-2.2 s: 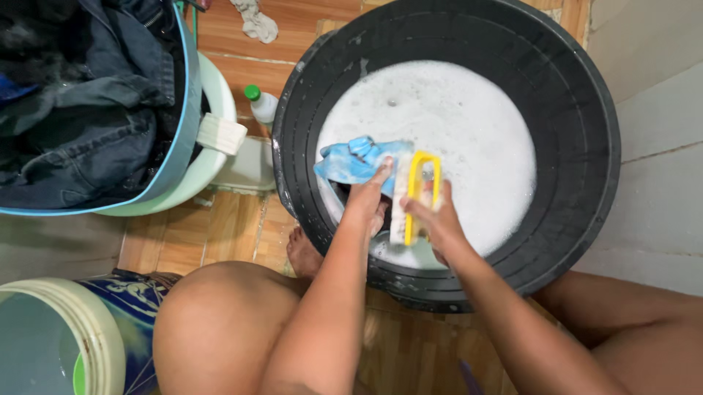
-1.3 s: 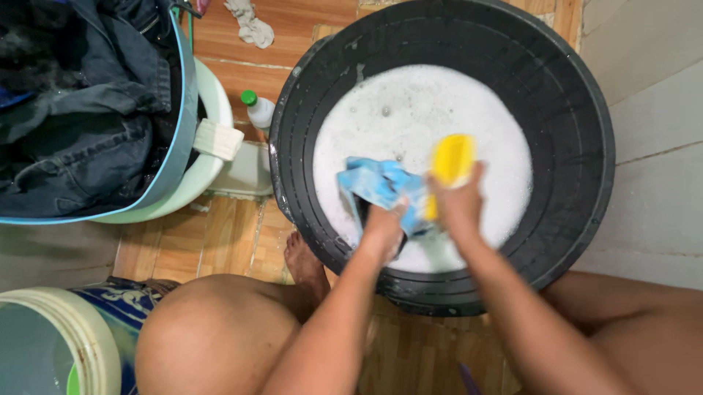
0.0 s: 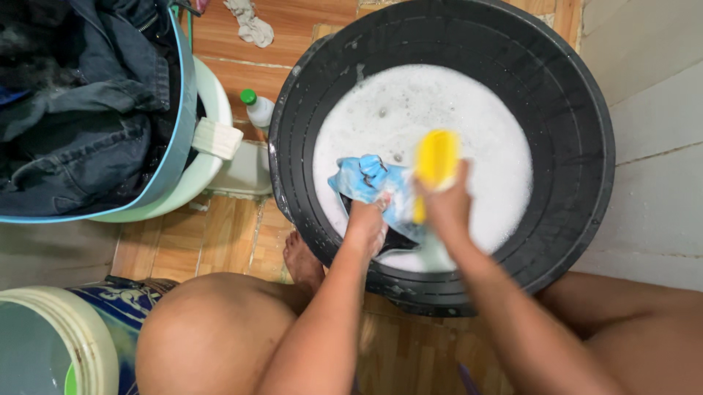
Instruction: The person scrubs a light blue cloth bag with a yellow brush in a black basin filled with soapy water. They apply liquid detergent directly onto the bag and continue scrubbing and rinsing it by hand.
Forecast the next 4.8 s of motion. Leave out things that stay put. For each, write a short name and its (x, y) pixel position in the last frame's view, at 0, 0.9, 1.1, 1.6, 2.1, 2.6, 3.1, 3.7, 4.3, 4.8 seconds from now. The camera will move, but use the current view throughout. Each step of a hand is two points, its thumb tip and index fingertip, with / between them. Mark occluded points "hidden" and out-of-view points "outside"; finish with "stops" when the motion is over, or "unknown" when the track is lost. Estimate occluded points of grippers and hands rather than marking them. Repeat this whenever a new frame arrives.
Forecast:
light blue cloth bag: (373, 192) (359, 193) (348, 185) (354, 196) (350, 188) (349, 184) (364, 206) (354, 208) (358, 195) (362, 173)
yellow scrub brush: (435, 170) (411, 199) (381, 195) (408, 194) (412, 197) (388, 187) (443, 206) (419, 220) (428, 228) (385, 210)
left hand: (389, 194)/(375, 170) (370, 183)/(378, 182) (372, 188)/(383, 183) (365, 184)/(382, 185) (365, 178)/(381, 182) (378, 191)/(386, 186) (343, 168)/(368, 167) (362, 186)/(373, 187) (382, 194)/(382, 202) (355, 189)/(374, 181)
right hand: (414, 178)/(460, 156) (404, 219)/(422, 181) (386, 217)/(401, 180) (393, 215)/(415, 183) (394, 219)/(415, 183) (383, 214)/(403, 176) (427, 227)/(448, 204) (405, 242)/(427, 206) (417, 239)/(422, 230) (385, 236)/(393, 198)

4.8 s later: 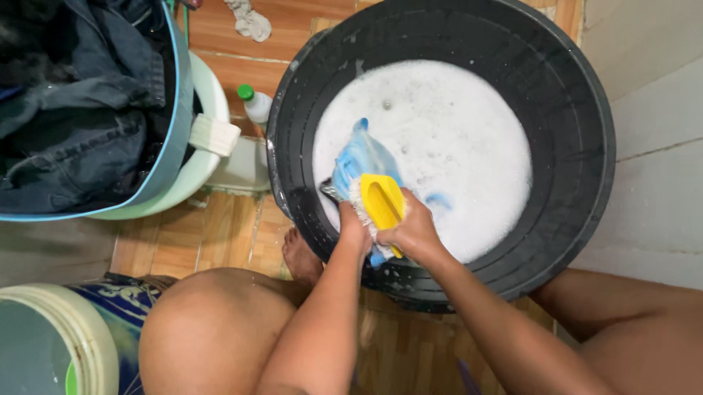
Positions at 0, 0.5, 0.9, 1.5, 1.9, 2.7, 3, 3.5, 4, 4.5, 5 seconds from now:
light blue cloth bag: (358, 171) (360, 169) (385, 191) (327, 130) (294, 180) (302, 204) (308, 207) (314, 200) (312, 199) (314, 203) (314, 192)
yellow scrub brush: (381, 208) (395, 202) (461, 205) (381, 173) (314, 209) (294, 151) (297, 140) (344, 193) (321, 183) (292, 138) (355, 145)
left hand: (351, 188)/(371, 179) (362, 178)/(386, 183) (383, 187)/(383, 180) (310, 170)/(316, 139) (253, 195)/(267, 193) (264, 196)/(288, 201) (271, 199)/(295, 207) (286, 200)/(295, 207) (284, 201)/(292, 208) (282, 196)/(292, 220) (277, 195)/(288, 214)
right hand: (380, 235)/(389, 197) (392, 225)/(395, 200) (456, 218)/(442, 197) (368, 202)/(378, 164) (320, 239)/(322, 194) (274, 167)/(303, 142) (280, 158)/(309, 131) (324, 214)/(348, 181) (311, 203)/(337, 165) (277, 159)/(304, 131) (337, 145)/(351, 145)

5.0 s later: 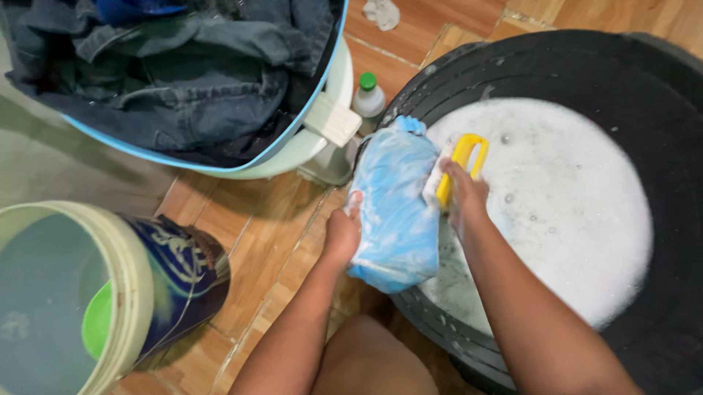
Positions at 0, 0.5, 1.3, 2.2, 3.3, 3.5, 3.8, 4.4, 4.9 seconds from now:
light blue cloth bag: (395, 205) (438, 199) (422, 232) (412, 222) (368, 246) (375, 242) (369, 241) (371, 241) (385, 227)
yellow scrub brush: (457, 170) (485, 152) (372, 223) (381, 221) (388, 218) (406, 202) (385, 215) (409, 207) (422, 203)
left hand: (358, 195)/(357, 218) (395, 198)/(378, 159) (346, 219)/(340, 198) (342, 208)/(351, 206) (347, 218)/(334, 200) (340, 220)/(341, 202) (337, 219)/(336, 205) (324, 207)/(328, 219) (372, 194)/(381, 183)
right hand: (439, 164)/(449, 168) (474, 161)/(470, 158) (362, 241)/(394, 202) (363, 239)/(387, 209) (367, 231)/(403, 206) (388, 222)/(426, 201) (371, 231)/(400, 207) (390, 227)/(429, 210) (401, 219)/(443, 186)

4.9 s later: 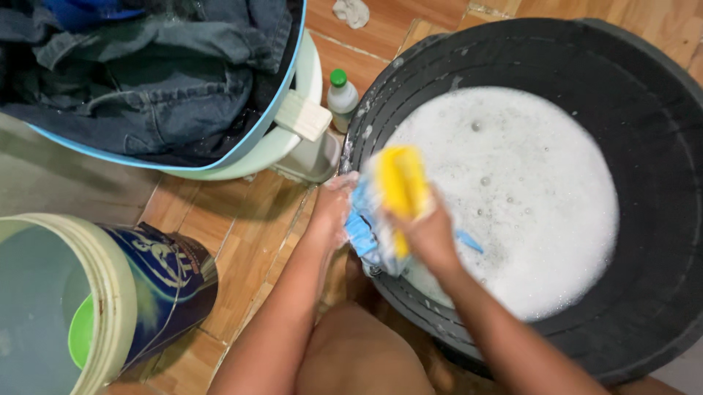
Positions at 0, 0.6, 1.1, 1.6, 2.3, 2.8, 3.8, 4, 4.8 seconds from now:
light blue cloth bag: (368, 219) (370, 228) (382, 231) (395, 225) (418, 187) (430, 191) (426, 197) (435, 184) (425, 189)
yellow scrub brush: (400, 192) (382, 168) (389, 155) (428, 144) (457, 195) (446, 198) (464, 175) (400, 223) (487, 217)
left hand: (353, 187)/(362, 177) (361, 189)/(371, 181) (365, 185)/(378, 173) (379, 177)/(388, 184) (421, 219)/(406, 207) (399, 219)/(414, 194) (392, 211)/(392, 198) (386, 208)/(388, 195) (426, 167)/(415, 163)
right hand: (379, 209)/(419, 175) (368, 194)/(398, 171) (372, 182)/(402, 160) (408, 154)/(432, 147) (444, 199)/(448, 192) (432, 217)/(451, 184) (446, 203)/(479, 163) (401, 256)/(419, 207) (481, 215)/(482, 208)

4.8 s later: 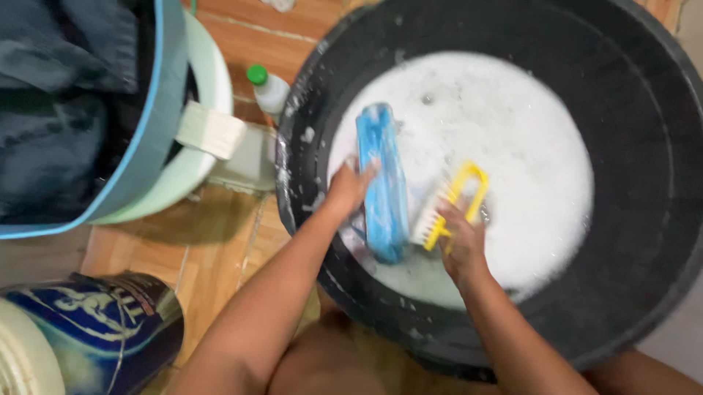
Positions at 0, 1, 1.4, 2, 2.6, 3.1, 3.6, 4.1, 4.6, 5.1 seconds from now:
light blue cloth bag: (382, 184) (365, 202) (368, 231) (427, 209) (385, 198) (370, 180) (378, 160) (389, 185) (391, 168) (383, 180)
yellow scrub brush: (450, 205) (396, 224) (399, 225) (383, 214) (414, 179) (388, 195) (408, 157) (419, 152) (397, 197) (380, 223)
left hand: (378, 161)/(368, 157) (351, 174)/(346, 158) (367, 201)/(359, 196) (372, 195)/(373, 195) (348, 195)/(349, 205) (351, 186)/(356, 183) (372, 187)/(367, 181) (384, 234)/(383, 219) (375, 197)/(370, 184) (361, 188)/(365, 189)
right hand: (442, 205)/(445, 195) (372, 246)/(403, 204) (388, 247)/(411, 208) (377, 245)/(420, 199) (403, 203)/(438, 163) (374, 216)/(411, 174) (387, 183)/(423, 155) (399, 164)/(433, 151) (382, 207)/(422, 183) (369, 236)/(393, 219)

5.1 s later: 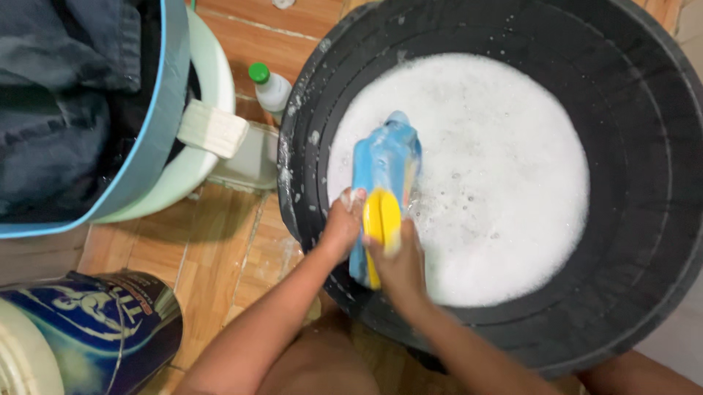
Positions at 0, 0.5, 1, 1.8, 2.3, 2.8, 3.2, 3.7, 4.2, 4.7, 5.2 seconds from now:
light blue cloth bag: (384, 184) (386, 192) (385, 189) (416, 182) (400, 206) (400, 212) (413, 171) (402, 171) (397, 177) (396, 200) (377, 197)
yellow scrub brush: (381, 227) (482, 217) (415, 172) (389, 182) (466, 155) (478, 162) (501, 132) (467, 146) (476, 174) (466, 249) hidden
left hand: (363, 192)/(366, 193) (377, 218)/(363, 182) (366, 192)/(364, 172) (364, 207)/(363, 202) (369, 212)/(367, 208) (393, 210)/(385, 185) (394, 164)/(388, 152) (388, 178)/(379, 166) (380, 197)/(364, 143) (376, 167)/(365, 141) (357, 172)/(342, 184)
right hand: (370, 240)/(394, 224) (455, 224)/(500, 221) (412, 205)/(437, 155) (391, 216)/(410, 162) (448, 179)/(490, 146) (477, 174)/(464, 152) (478, 152)/(501, 124) (441, 172)/(475, 138) (458, 182)/(494, 166) (389, 194)/(384, 187) (429, 128)/(427, 133)

